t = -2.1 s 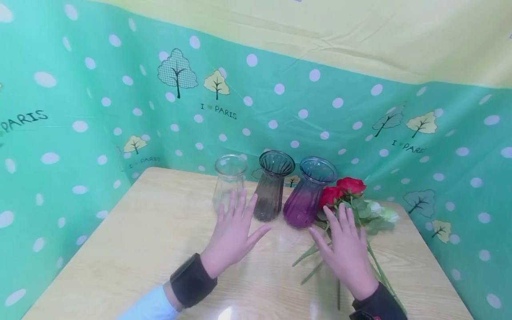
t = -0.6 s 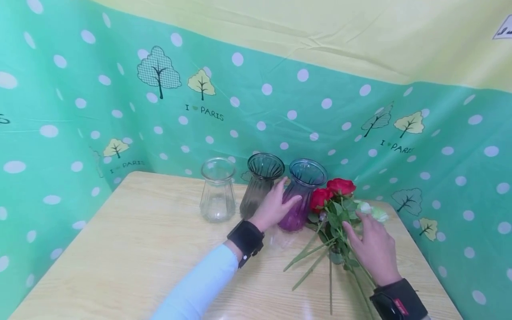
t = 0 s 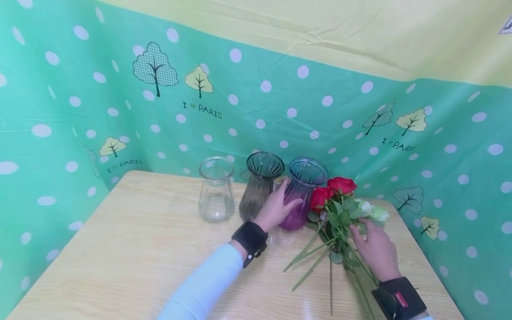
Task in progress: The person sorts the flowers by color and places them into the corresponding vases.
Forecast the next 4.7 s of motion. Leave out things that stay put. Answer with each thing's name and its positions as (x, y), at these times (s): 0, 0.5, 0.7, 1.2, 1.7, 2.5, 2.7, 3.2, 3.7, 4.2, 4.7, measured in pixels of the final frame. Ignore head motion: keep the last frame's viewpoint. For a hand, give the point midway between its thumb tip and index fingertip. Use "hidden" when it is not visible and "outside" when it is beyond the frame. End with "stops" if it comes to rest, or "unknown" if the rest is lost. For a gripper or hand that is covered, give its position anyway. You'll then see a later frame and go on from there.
red rose: (352, 219) (352, 219) (351, 218) (352, 217) (364, 206) (412, 182) (416, 182) (422, 173) (410, 153) (364, 146) (344, 145)
right hand: (355, 224) (355, 230) (354, 230) (351, 226) (364, 214) (400, 184) (410, 180) (404, 172) (381, 157) (345, 154) (332, 152)

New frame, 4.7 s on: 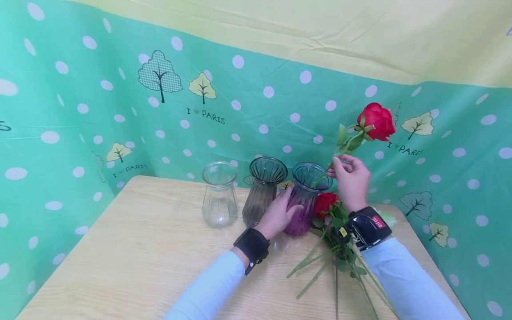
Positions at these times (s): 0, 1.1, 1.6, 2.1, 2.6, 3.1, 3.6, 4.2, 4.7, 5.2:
red rose: (346, 149) (316, 151) (308, 155) stops
right hand: (335, 157) (308, 163) (303, 167) (302, 169) (306, 165) (335, 167) (361, 200) (357, 238) (347, 247) (347, 246)

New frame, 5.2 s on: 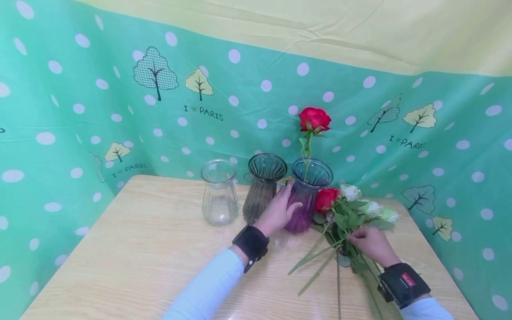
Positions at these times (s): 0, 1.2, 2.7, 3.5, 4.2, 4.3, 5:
red rose: (341, 223) (408, 182) (404, 146) (365, 144) (331, 148) (328, 149) (321, 153)
right hand: (349, 242) (388, 188) (382, 152) (355, 147) (326, 155) (323, 156) (316, 155)

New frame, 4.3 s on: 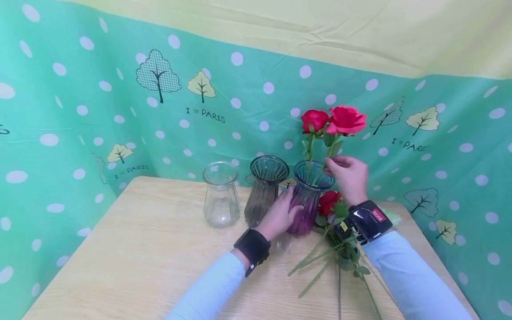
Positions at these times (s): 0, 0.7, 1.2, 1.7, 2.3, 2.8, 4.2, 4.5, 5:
red rose: (337, 222) (337, 222) (337, 222) (337, 222) (337, 222) (337, 222) (381, 200) (402, 189) (429, 182)
right hand: (326, 158) (319, 157) (330, 155) (358, 174) (364, 219) (364, 234) (374, 204) (391, 191) (416, 177)

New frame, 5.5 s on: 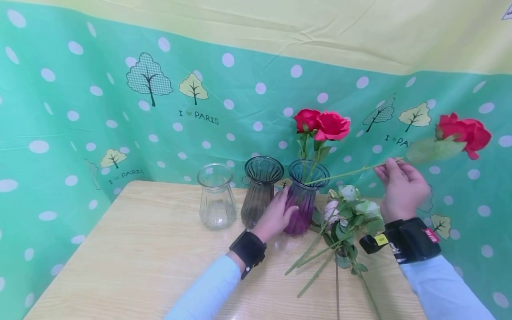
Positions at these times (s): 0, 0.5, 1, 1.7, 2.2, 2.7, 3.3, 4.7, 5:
red rose: (412, 157) (374, 150) (363, 152) (354, 155) (350, 155) (343, 155) (335, 159) (332, 165) (332, 165)
right hand: (388, 159) (358, 155) (351, 154) (344, 157) (340, 159) (335, 159) (328, 165) (328, 171) (345, 179)

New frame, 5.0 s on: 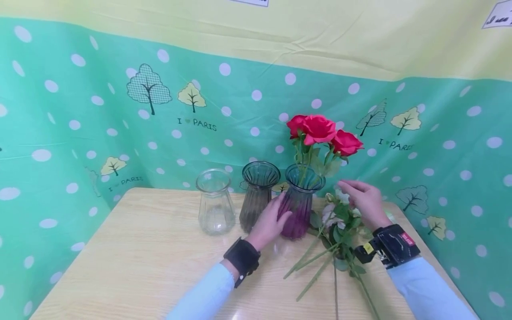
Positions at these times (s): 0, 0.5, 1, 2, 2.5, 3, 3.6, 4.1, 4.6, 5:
white rose: hidden (333, 223) (333, 223) (330, 221) (327, 221) (327, 218) (347, 199) (364, 183) (360, 169) (343, 157)
left hand: (285, 202) (269, 204) (249, 198) (250, 193) stops
right hand: (340, 182) (356, 205) (336, 216) (324, 222) (320, 222) (325, 217) (337, 200) (352, 178) (336, 165) (315, 158)

